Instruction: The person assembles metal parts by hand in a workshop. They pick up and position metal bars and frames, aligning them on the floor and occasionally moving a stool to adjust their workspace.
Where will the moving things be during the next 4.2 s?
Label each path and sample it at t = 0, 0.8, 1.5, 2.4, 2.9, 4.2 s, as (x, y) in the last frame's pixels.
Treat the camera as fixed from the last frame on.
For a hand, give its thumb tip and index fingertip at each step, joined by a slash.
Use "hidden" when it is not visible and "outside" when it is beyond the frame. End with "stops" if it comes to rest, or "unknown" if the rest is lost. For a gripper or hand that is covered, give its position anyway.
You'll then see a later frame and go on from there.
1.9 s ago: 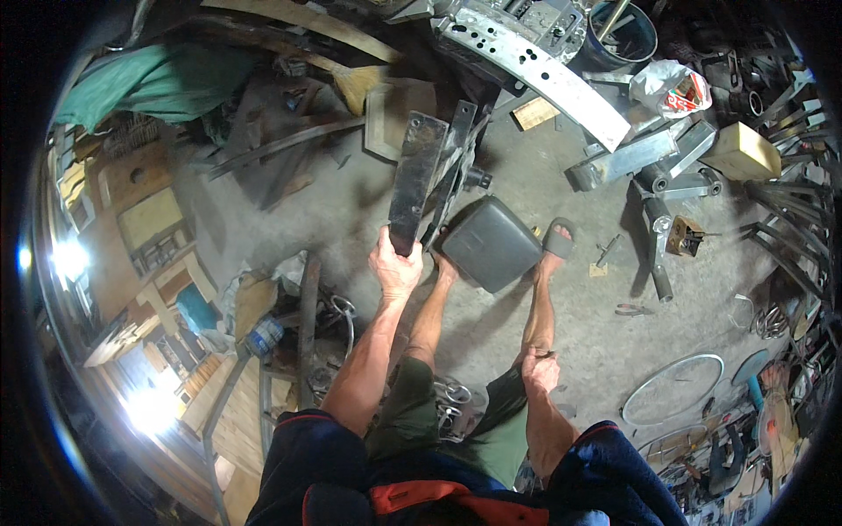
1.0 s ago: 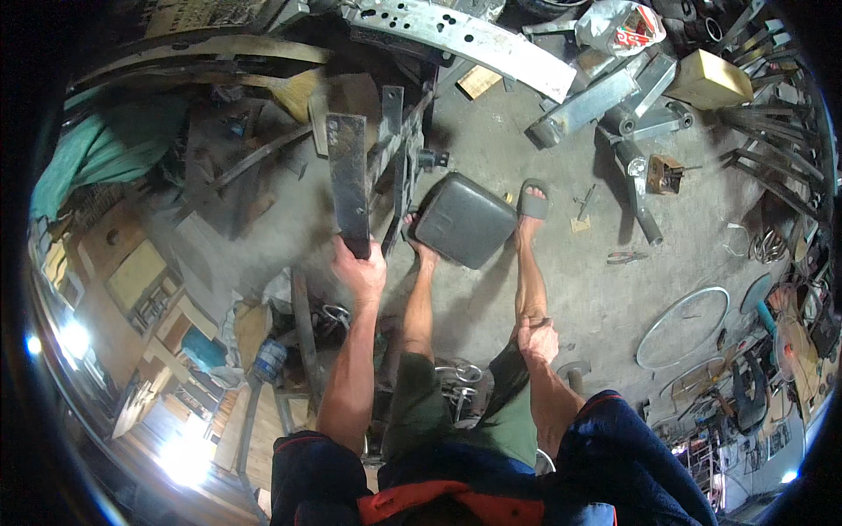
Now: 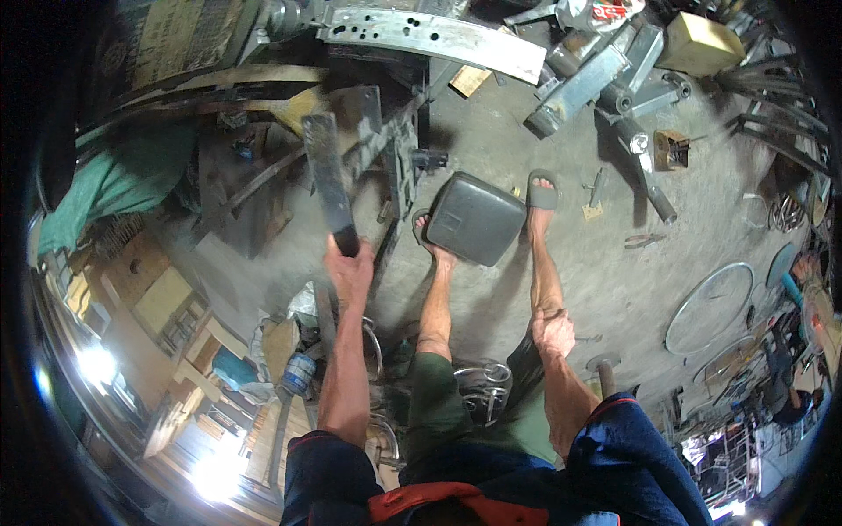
black welded metal frame: (362, 178) (346, 144) (340, 152) (340, 168) (337, 158) (343, 178)
left hand: (364, 239)/(354, 238) (306, 203)/(303, 194) (304, 203)/(302, 191) (323, 220)/(319, 208) (319, 212)/(314, 205) (367, 197)/(353, 195)

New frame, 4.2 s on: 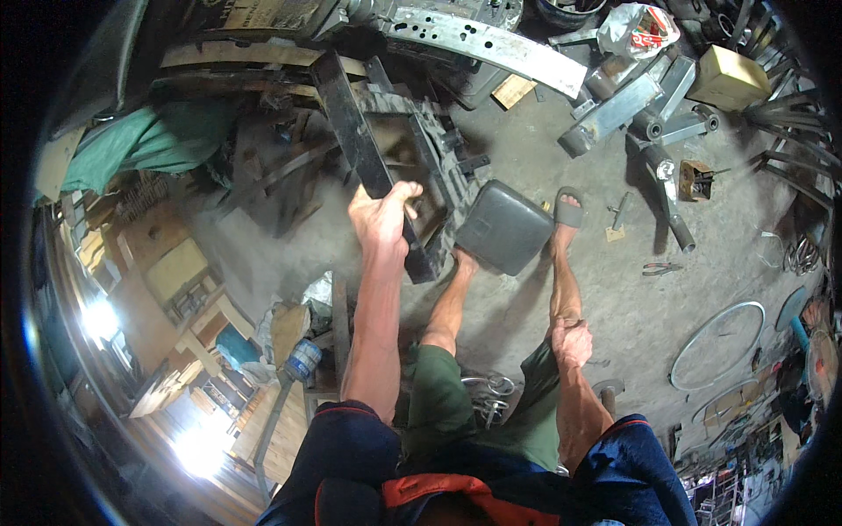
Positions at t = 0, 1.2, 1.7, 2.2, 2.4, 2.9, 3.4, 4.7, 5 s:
black welded metal frame: (392, 164) (454, 111) (464, 105) (460, 106) (459, 105) (461, 103) (459, 100) (454, 130) (435, 138)
left hand: (412, 185)/(400, 181) (494, 85)/(479, 88) (494, 88)/(489, 97) (494, 92)/(489, 97) (495, 94)/(489, 97) (497, 92)/(493, 96) (504, 90)/(495, 93) (477, 116)/(472, 124) (466, 129)/(461, 136)

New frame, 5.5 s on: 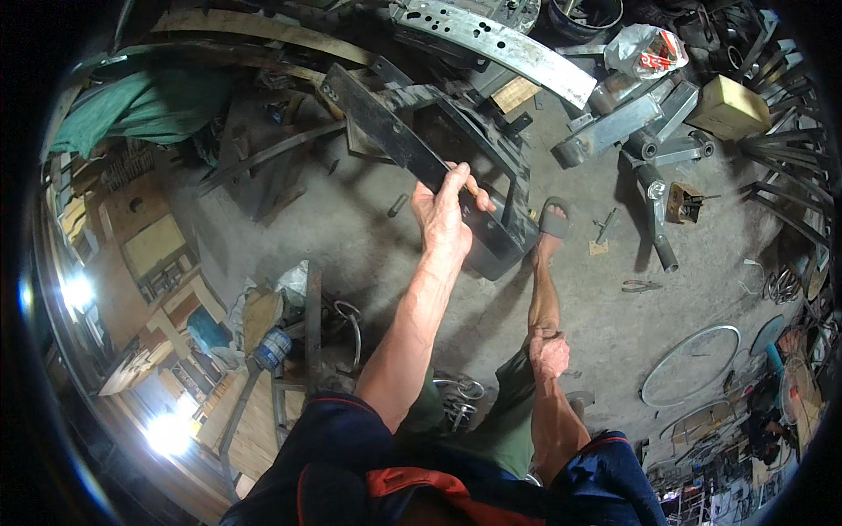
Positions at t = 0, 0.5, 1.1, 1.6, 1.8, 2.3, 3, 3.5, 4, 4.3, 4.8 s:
black welded metal frame: (441, 158) (448, 154) (469, 146) (468, 145) (473, 147) (474, 150) (486, 150) (465, 152) (388, 141) (342, 167) (280, 166)
dark square stool: (489, 256) (489, 256) (489, 256) (489, 256) (489, 256) (489, 256) (489, 256) (489, 256) (489, 256) (453, 244) (417, 231)
left hand: (465, 165)/(457, 167) (495, 190)/(479, 181) (524, 199)/(510, 191) (528, 198)/(517, 193) (530, 198)/(518, 191) (512, 194)/(499, 180) (460, 219)/(458, 223) (486, 203)/(467, 186) (426, 161)/(409, 158) (374, 188)/(362, 180) (286, 235)/(283, 220)
right hand: (539, 331)/(559, 338) (537, 330)/(557, 338) (537, 331)/(558, 339) (537, 331)/(558, 338) (538, 331)/(557, 339) (541, 329)/(558, 337) (504, 245)/(536, 208) (486, 240)/(505, 214) (419, 223)/(443, 199) (356, 252)/(378, 222) (442, 267)/(464, 252)

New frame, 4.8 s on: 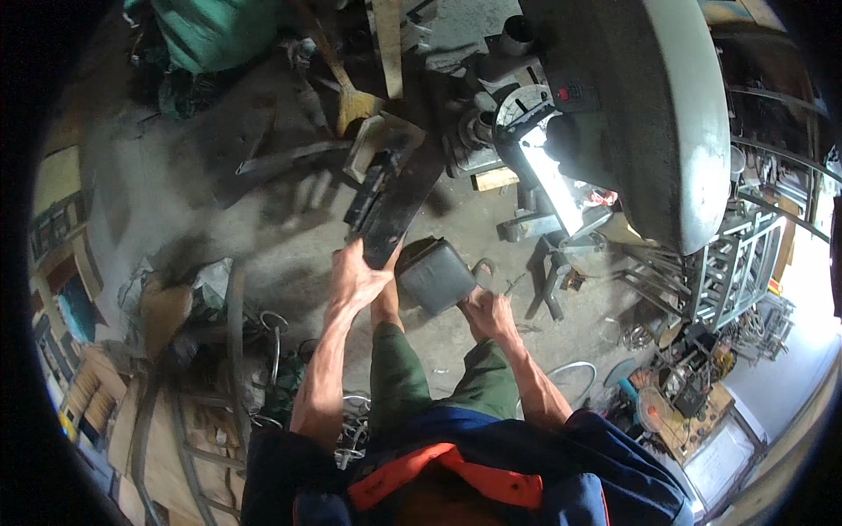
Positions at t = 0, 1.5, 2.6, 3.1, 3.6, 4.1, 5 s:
black welded metal frame: (388, 200) (292, 267) (282, 273) (289, 275) stops
dark square stool: (437, 276) (439, 251) (439, 251) (439, 251) hidden hidden hidden
left hand: (383, 266)/(370, 248) (256, 322)/(237, 320) (238, 327)/(223, 318) (244, 330)/(228, 321) (253, 320)/(239, 312) (249, 320)/(234, 311) (257, 309)/(237, 301)
right hand: (467, 307)/(477, 298) (433, 55)/(439, 55) (433, 64)/(441, 62) (441, 57)/(441, 56) (442, 46)/(444, 47) (454, 54)/(459, 61) (468, 48)/(470, 56)

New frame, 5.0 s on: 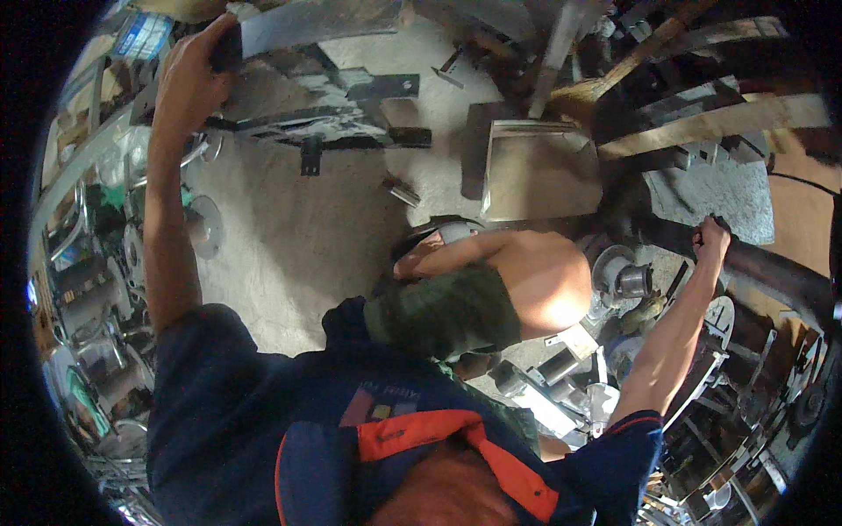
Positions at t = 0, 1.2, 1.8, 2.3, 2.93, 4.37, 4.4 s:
black welded metal frame: (309, 99) (305, 92) (320, 81) (356, 32) (403, 23) (415, 33) (415, 33)
drill press clamp lever: (710, 234) (695, 211) (690, 217) (727, 232) (713, 202) stops
left hand: (221, 61)/(229, 12) (194, 77)/(214, 25) (220, 42)/outside outside outside (480, 203)/(451, 182) (479, 204)/(450, 182)
right hand: (710, 216)/(703, 223) (676, 192)/(678, 195) (703, 217)/(699, 213) (724, 197)/(721, 203) (594, 252)/(596, 245) (502, 342)/(503, 342) (501, 341)/(501, 341)

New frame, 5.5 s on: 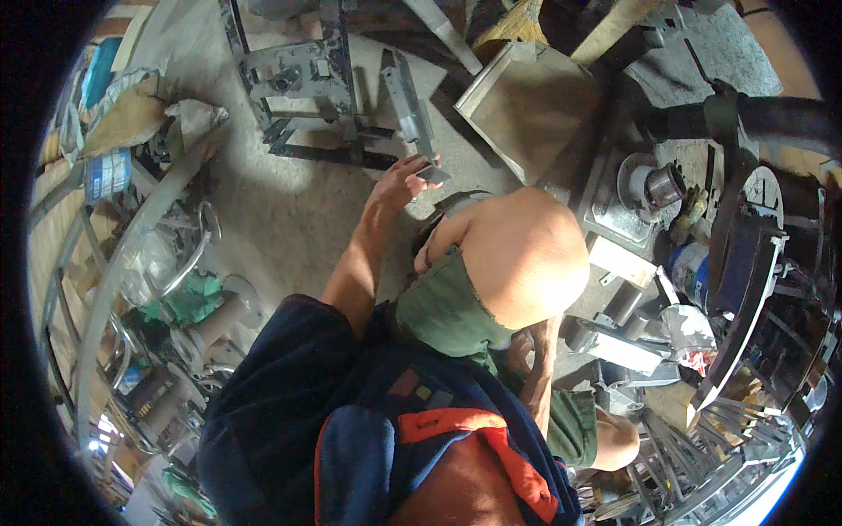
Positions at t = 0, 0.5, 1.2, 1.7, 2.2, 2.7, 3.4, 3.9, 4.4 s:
grey steel bar with holes and brackets: (409, 108) (395, 112) (389, 153) (434, 168) (493, 116) (516, 125) (521, 131) (509, 132) (504, 129)
left hand: (425, 163)/(434, 161) (389, 159)/(418, 153) (355, 238)/(383, 222) (314, 263)/(384, 257) (318, 96)/(373, 106) (346, 82)/(387, 88) (340, 101)/(370, 101) (350, 135)/(358, 123) (352, 141)/(357, 122)
right hand: (534, 289)/(536, 287) (531, 293)/(531, 289) (543, 240)/(541, 235) (513, 108)/(506, 118) (587, 128)/(580, 130) (594, 153)/(587, 151) (588, 153)/(581, 152) (573, 146)/(565, 153) (574, 149)/(564, 154)

